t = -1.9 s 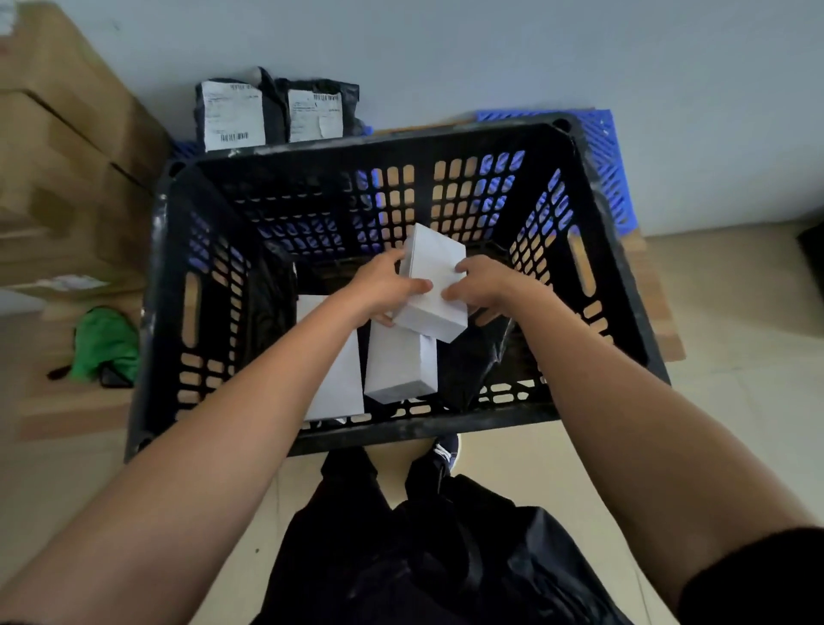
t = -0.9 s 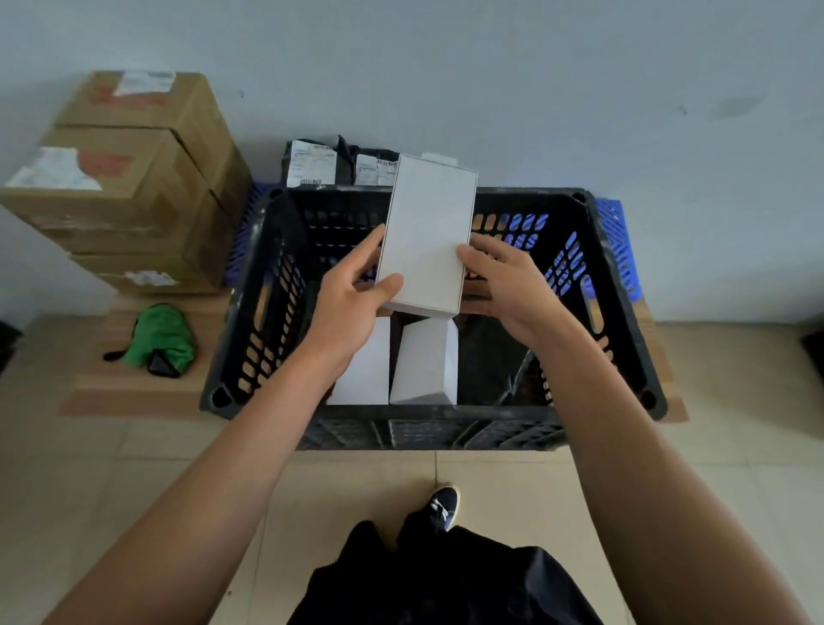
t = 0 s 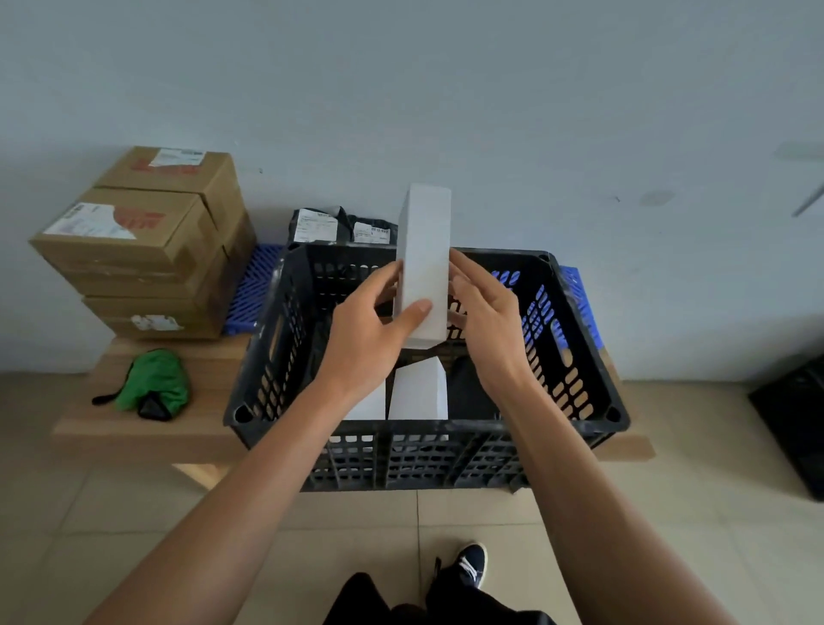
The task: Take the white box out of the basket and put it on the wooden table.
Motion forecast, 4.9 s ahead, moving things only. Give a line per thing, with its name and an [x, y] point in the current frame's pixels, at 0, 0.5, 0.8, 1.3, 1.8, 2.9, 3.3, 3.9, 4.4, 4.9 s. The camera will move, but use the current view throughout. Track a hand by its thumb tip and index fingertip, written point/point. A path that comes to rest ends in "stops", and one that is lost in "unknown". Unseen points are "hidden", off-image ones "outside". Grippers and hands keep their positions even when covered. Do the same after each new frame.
white box: [424, 265] [445, 250] [443, 232] [473, 216] [466, 235] [687, 258] [735, 270] [628, 289] [576, 289] [536, 290]
left hand: [430, 301]/[409, 258] [441, 276]/[415, 238] [428, 255]/[409, 220] [449, 248]/[445, 213] [455, 265]/[441, 228] [666, 289]/[659, 239] [721, 292]/[713, 252] [608, 302]/[598, 285] [563, 298]/[554, 288] [557, 323]/[546, 314]
right hand: [461, 281]/[448, 251] [483, 276]/[481, 239] [480, 257]/[489, 230] [507, 245]/[509, 217] [512, 262]/[504, 230] [723, 306]/[731, 264] [768, 317]/[767, 276] [662, 317]/[654, 286] [604, 303]/[593, 286] [556, 296]/[549, 288]

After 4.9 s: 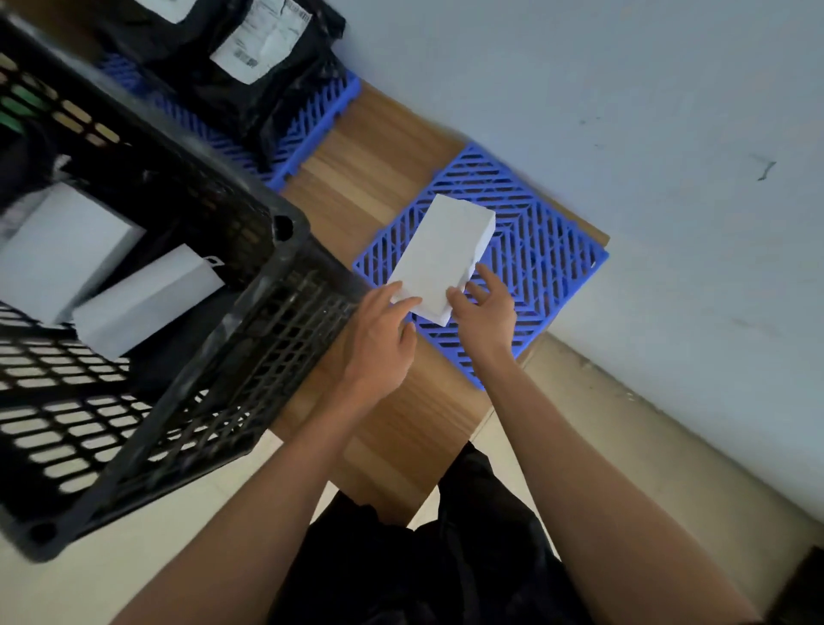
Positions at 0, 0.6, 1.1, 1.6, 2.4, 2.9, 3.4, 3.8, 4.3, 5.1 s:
white box: [442, 256] [427, 245] [415, 234] [410, 244] [410, 244] [410, 244] [410, 244] hidden hidden hidden
left hand: [407, 326]/[413, 302] [411, 327]/[412, 288] [405, 317]/[402, 273] [400, 324]/[395, 292] [28, 623]/[51, 544] outside outside outside outside/[36, 186] [19, 221]/[57, 206]
right hand: [454, 288]/[480, 265] [470, 284]/[466, 248] [467, 291]/[449, 245] [461, 296]/[443, 257] [217, 546]/[199, 506] outside outside [47, 251]/[99, 209] [81, 252]/[132, 230] [75, 247]/[95, 245]

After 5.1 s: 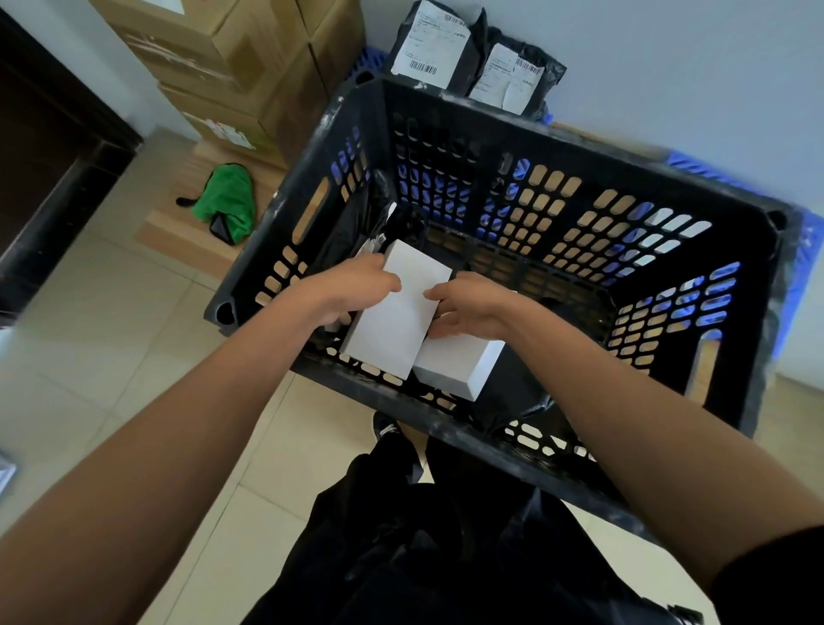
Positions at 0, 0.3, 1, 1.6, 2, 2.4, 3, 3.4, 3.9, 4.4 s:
white box: [395, 309] [402, 301] [435, 258] [484, 191] [520, 120] [527, 99] [472, 53] [474, 64] [437, 46] [420, 75]
left hand: [396, 281]/[390, 266] [398, 274]/[400, 271] [403, 248]/[406, 208] [428, 184]/[447, 137] [452, 211]/[474, 157] [505, 209]/[492, 97] [434, 171]/[439, 83] [394, 145]/[399, 50] [431, 158]/[463, 95] [372, 172]/[407, 126]
right hand: [425, 299]/[424, 296] [436, 295]/[433, 295] [465, 266]/[466, 242] [518, 227]/[543, 178] [519, 185]/[549, 133] [599, 144]/[584, 81] [526, 182]/[543, 121] [517, 192]/[545, 113] [466, 201]/[507, 94] [492, 188]/[509, 131]

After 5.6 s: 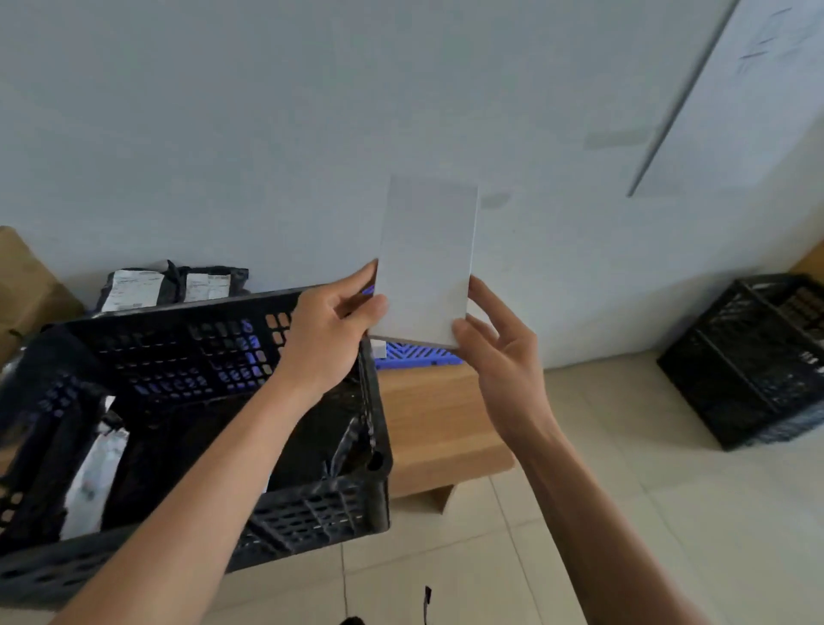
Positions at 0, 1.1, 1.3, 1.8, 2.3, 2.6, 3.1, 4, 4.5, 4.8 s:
white box: [425, 260] [530, 233] [504, 245] [453, 276] [414, 312] [403, 315] stops
left hand: [381, 302]/[377, 261] [493, 256]/[493, 239] [472, 271]/[472, 254] [432, 289]/[425, 279] [404, 326]/[388, 313] [403, 334]/[388, 321] [404, 338]/[390, 324] [432, 301]/[412, 290] [402, 371]/[375, 351] [294, 426]/[265, 410]
right hand: [460, 329]/[468, 283] [547, 281]/[552, 247] [524, 289]/[523, 257] [470, 294]/[470, 280] [431, 322]/[428, 308] [419, 327]/[419, 314] [426, 329]/[419, 312] [443, 293]/[430, 286] [431, 342]/[410, 331] [363, 380]/[339, 369]

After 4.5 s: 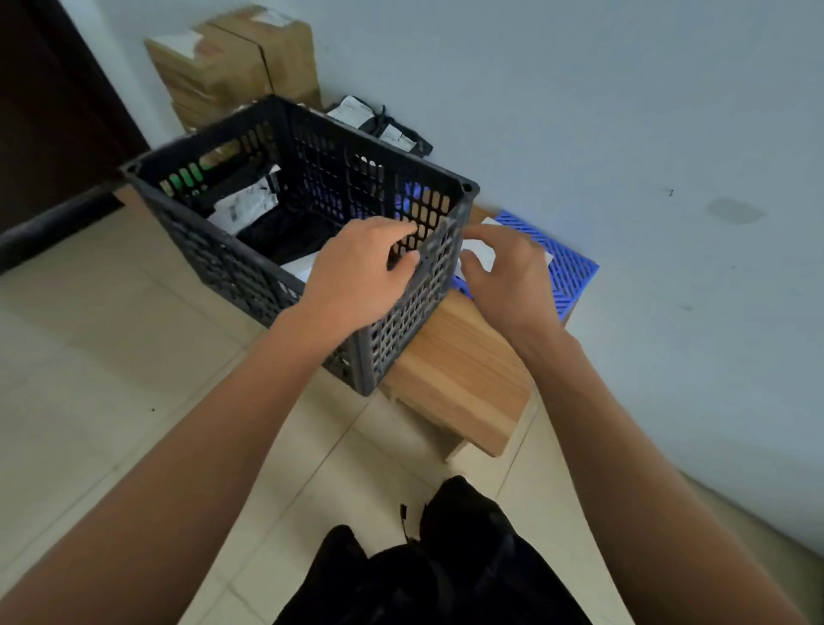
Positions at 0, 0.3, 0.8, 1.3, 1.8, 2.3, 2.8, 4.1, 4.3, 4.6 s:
white box: [301, 267] [301, 267] [301, 267] [301, 267] [311, 263] [313, 257] [319, 185] [340, 102] [338, 112] [343, 114]
left hand: [414, 249]/[413, 222] [316, 228]/[313, 208] [296, 199]/[296, 186] [320, 209]/[320, 219] [294, 250]/[306, 256] [301, 247]/[317, 254] [313, 180]/[337, 162] [354, 157]/[350, 95] [345, 171]/[341, 102] [331, 166]/[329, 97]
right hand: [468, 253]/[461, 233] [386, 236]/[379, 218] [332, 214]/[336, 208] [333, 246]/[343, 248] [318, 278]/[342, 277] [314, 266]/[347, 266] [329, 207]/[359, 196] [370, 193]/[394, 132] [366, 190]/[398, 142] [380, 181]/[391, 160]

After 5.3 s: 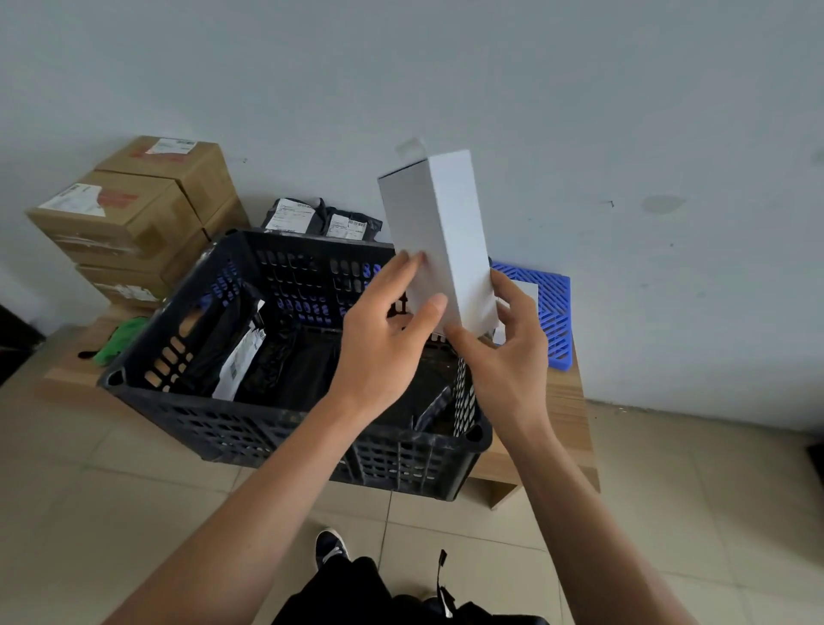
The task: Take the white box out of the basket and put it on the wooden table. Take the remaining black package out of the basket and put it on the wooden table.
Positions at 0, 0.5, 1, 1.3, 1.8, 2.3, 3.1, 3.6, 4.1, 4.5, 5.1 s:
white box: [440, 242] [402, 257] [411, 243] [462, 225] [555, 233] [584, 268] [555, 320] [553, 321] stops
left hand: [434, 297]/[418, 248] [425, 300]/[402, 264] [394, 276]/[396, 242] [429, 250]/[423, 211] [520, 245]/[519, 212] [571, 267]/[571, 245] [531, 339]/[528, 323] [528, 343]/[529, 322] [554, 309]/[545, 304] [553, 266]/[548, 253] [289, 341]/[291, 318]
right hand: [451, 321]/[488, 271] [451, 342]/[433, 296] [450, 292]/[446, 248] [489, 278]/[501, 235] [580, 268]/[597, 231] [616, 288]/[617, 262] [582, 334]/[582, 316] [577, 333]/[579, 318] [575, 320]/[569, 314] [578, 287]/[571, 278] [339, 333]/[335, 315]

